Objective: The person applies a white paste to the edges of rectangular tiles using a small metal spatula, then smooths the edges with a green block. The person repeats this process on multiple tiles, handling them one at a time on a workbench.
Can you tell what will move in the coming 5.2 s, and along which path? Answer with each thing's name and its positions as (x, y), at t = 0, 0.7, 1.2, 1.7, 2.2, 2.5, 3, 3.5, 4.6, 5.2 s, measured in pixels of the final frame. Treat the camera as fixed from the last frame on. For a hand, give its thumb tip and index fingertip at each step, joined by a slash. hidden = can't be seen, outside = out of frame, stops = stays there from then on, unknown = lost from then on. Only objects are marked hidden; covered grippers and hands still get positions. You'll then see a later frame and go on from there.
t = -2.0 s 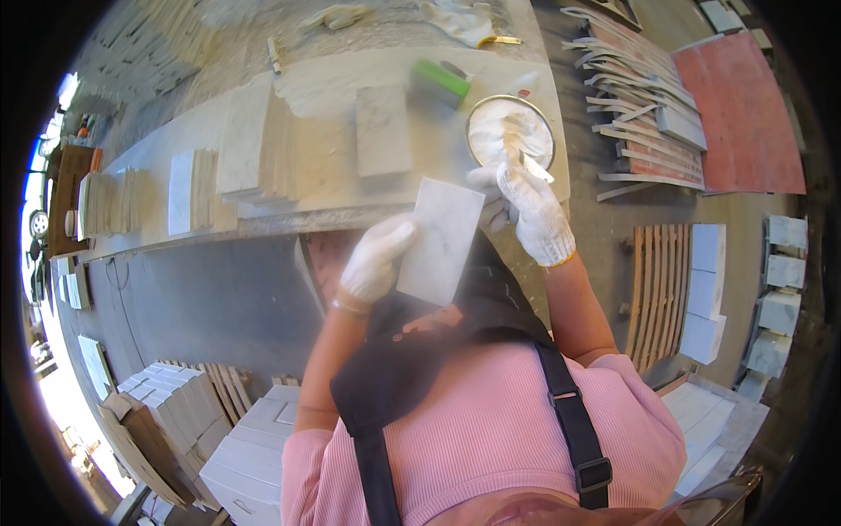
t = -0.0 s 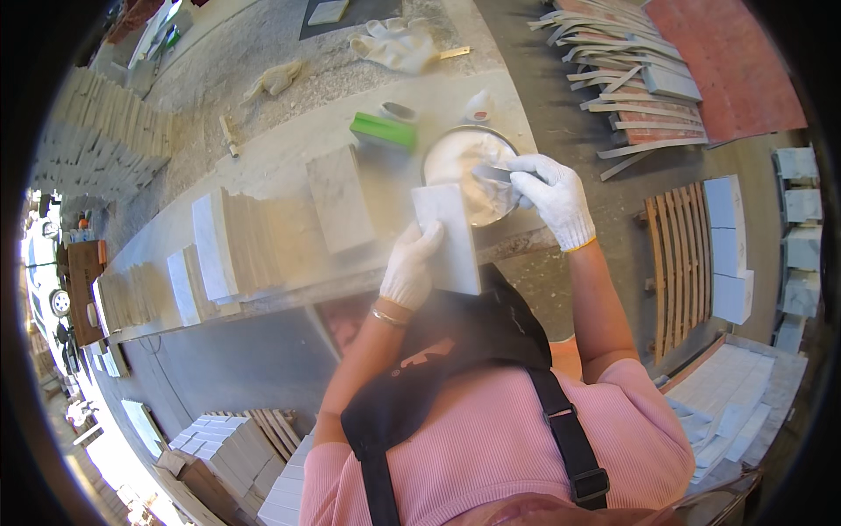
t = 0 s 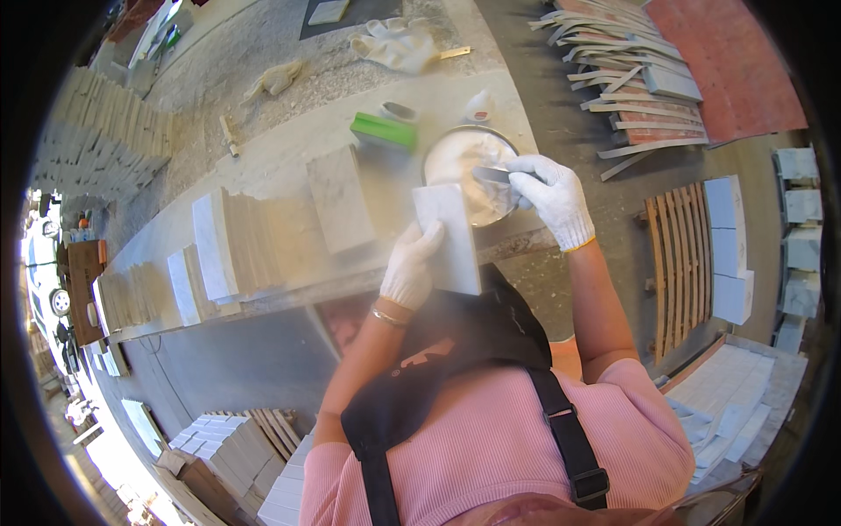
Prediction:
white marble tile: (448, 238) (450, 239) (450, 238) (469, 240) (469, 241) (469, 241) (469, 246) (468, 249) (468, 250) (461, 252)
small metal spatula: (497, 175) (495, 179) (497, 179) (520, 169) (518, 170) (516, 170) (514, 164) (513, 175) (525, 176) (510, 175)
left hand: (435, 222)/(444, 212) (436, 221)/(446, 212) (437, 221)/(447, 211) (454, 219)/(475, 214) (451, 219)/(472, 219) (451, 215)/(474, 218) (455, 215)/(478, 218) (454, 213)/(479, 221) (454, 218)/(475, 222) (452, 221)/(467, 227)
right hand: (514, 178)/(508, 171) (520, 183)/(511, 171) (519, 185)/(512, 172) (545, 177)/(537, 162) (544, 177)/(536, 162) (544, 179)/(537, 163) (546, 173)/(539, 156) (546, 177)/(536, 166) (559, 180)/(550, 169) (508, 121)/(517, 95)

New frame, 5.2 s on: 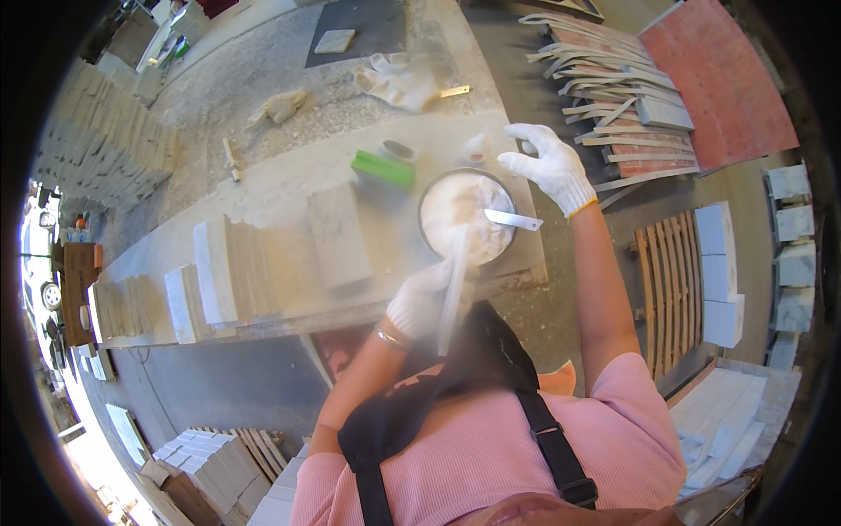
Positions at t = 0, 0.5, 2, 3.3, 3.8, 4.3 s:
small white squeeze bottle: (477, 150) (510, 145) (528, 225) (529, 226) (529, 225) (529, 160)
right hand: (503, 162)/(512, 136) (508, 161)/(504, 142) (537, 244)/(526, 208) (537, 246)/(527, 211) (537, 245)/(525, 209) (529, 170)/(525, 147)

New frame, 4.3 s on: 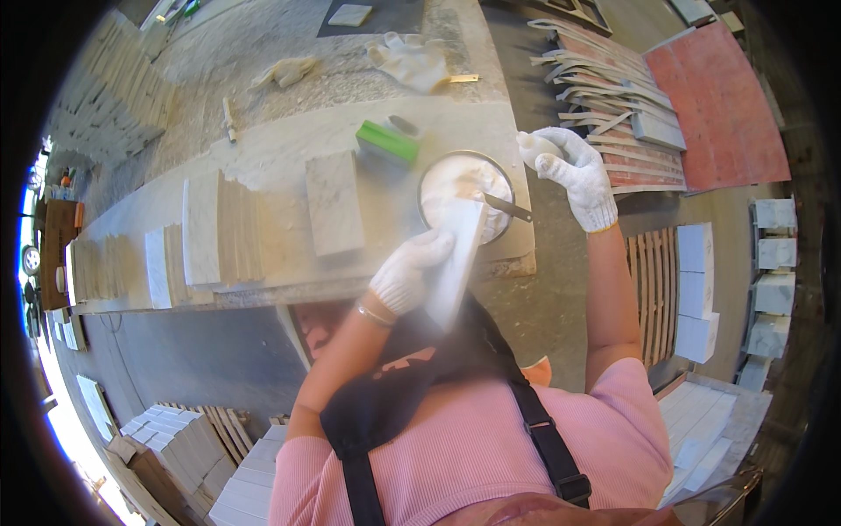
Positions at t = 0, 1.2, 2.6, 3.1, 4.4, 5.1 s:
white marble tile: (455, 262) (431, 231) (434, 244) stops
small metal spatula: (506, 206) (507, 208) (491, 197) (496, 196) (502, 202) (502, 205)
small white squeeze bottle: (536, 149) (487, 138) stops
left hand: (445, 237)/(459, 236) (430, 224)/(417, 210) (429, 232)/(430, 219) (432, 233)/(433, 220) (431, 231)/(431, 227) (431, 235)/(431, 229)
right hand: (533, 160)/(530, 138) (523, 203)/(530, 186) (509, 208)/(503, 191) (513, 209)/(509, 189) (522, 211)/(516, 201) (479, 148)/(485, 130)

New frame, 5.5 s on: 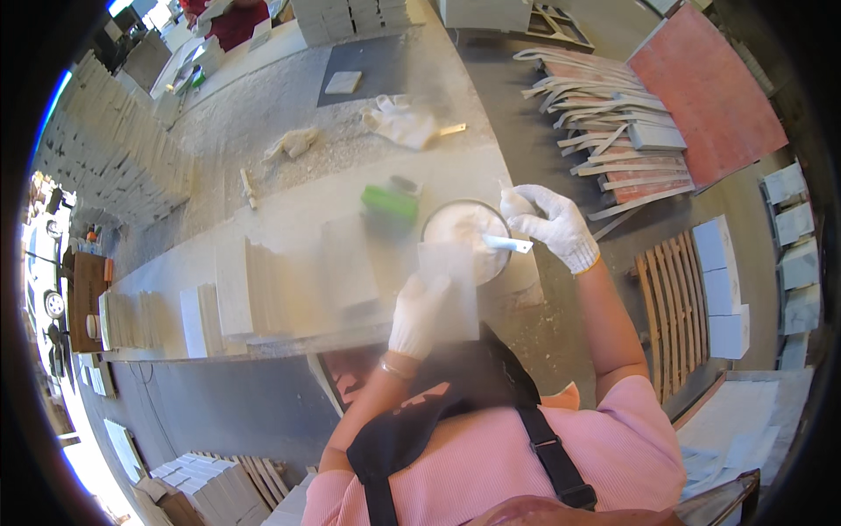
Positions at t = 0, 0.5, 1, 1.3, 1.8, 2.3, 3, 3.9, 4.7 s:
white marble tile: (449, 291) (452, 292) (451, 292) (451, 291) (451, 292) (450, 291) (443, 249) (447, 297) (450, 294)
small white squeeze bottle: (516, 208) (525, 245) (522, 244) (521, 243) (521, 244) (520, 233) (485, 181) stops
left hand: (442, 278)/(443, 276) (448, 280)/(449, 277) (446, 280)/(447, 277) (446, 280)/(446, 276) (447, 280)/(447, 275) (446, 280)/(447, 277) (439, 260)/(426, 242) (432, 282)/(441, 274) (439, 282)/(447, 275)
right hand: (511, 221)/(508, 191) (520, 255)/(515, 235) (516, 257)/(513, 237) (516, 257)/(511, 237) (517, 256)/(511, 236) (520, 250)/(515, 224) (486, 190)/(488, 175) (508, 242)/(503, 233) (511, 249)/(505, 234)

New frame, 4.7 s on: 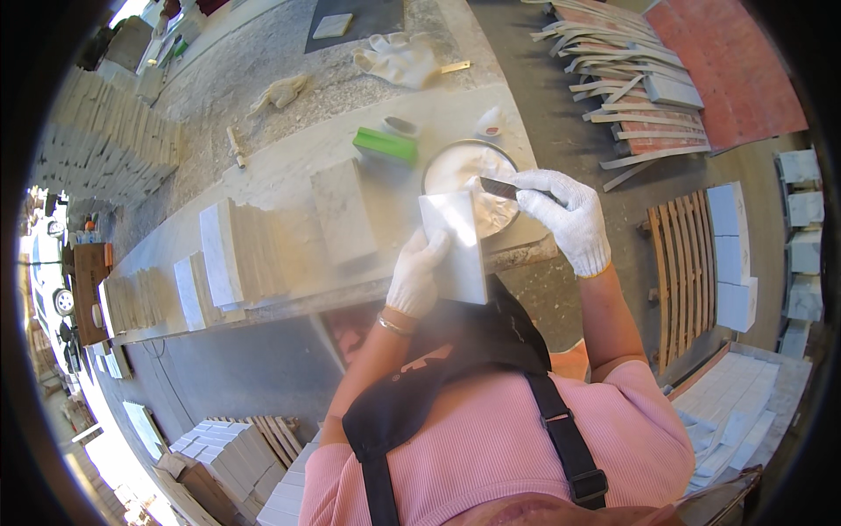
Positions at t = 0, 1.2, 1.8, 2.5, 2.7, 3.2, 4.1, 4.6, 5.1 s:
white marble tile: (455, 246) (384, 219) (354, 216) (353, 226) (353, 228) (354, 227) (354, 225) (355, 223) (355, 230)
small metal spatula: (503, 189) (509, 186) (437, 204) (390, 214) (390, 218) (393, 221) (381, 229) (405, 226) (419, 221)
left hand: (442, 233)/(451, 225) (377, 211)/(370, 194) (353, 218)/(345, 192) (355, 260)/(351, 202) (355, 260)/(352, 203) (356, 262)/(352, 203) (357, 259)/(352, 202) (357, 256)/(350, 199) (364, 261)/(331, 201)
right hand: (523, 198)/(516, 181) (528, 200)/(526, 181) (459, 222)/(451, 199) (407, 228)/(397, 209) (408, 230)/(398, 211) (412, 236)/(403, 215) (404, 240)/(393, 218) (413, 245)/(406, 217) (434, 244)/(431, 225)

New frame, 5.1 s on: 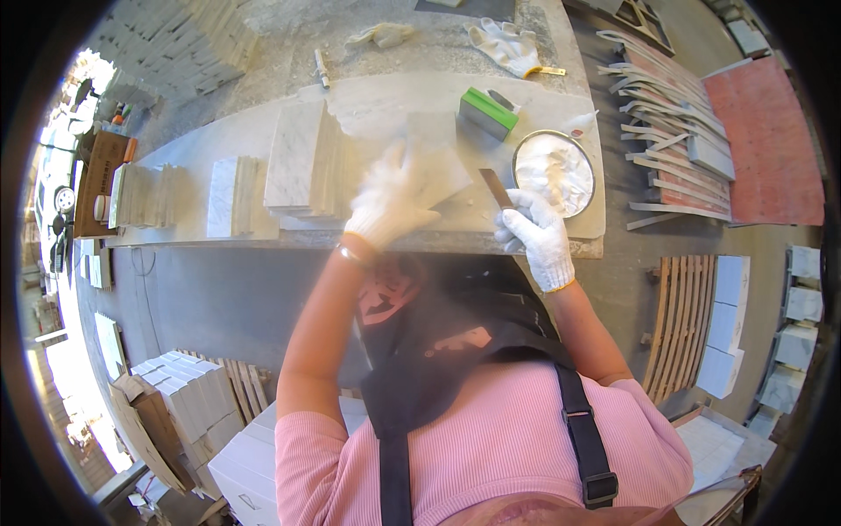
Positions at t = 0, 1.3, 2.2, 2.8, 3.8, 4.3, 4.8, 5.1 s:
white marble tile: (431, 180) (458, 234) (567, 219) stops
small metal spatula: (497, 189) (555, 178) (622, 192) (596, 224) (592, 224) (588, 217) (600, 217) (607, 221)
round metal bowl of white paste: (553, 175) (533, 165) (515, 142) stops
left hand: (428, 213)/(416, 145) (469, 285)/(449, 207) (557, 249)/(571, 197) (565, 244)/(569, 198) (562, 240)/(570, 212) (560, 240)/(569, 210) (560, 239)/(567, 205) (561, 235)/(573, 208)
right hand: (508, 212)/(505, 196) (568, 192)/(565, 190) (627, 206)/(623, 204) (600, 242)/(605, 232) (596, 245)/(599, 235) (588, 239)/(591, 231) (601, 235)/(601, 224) (611, 238)/(611, 226)

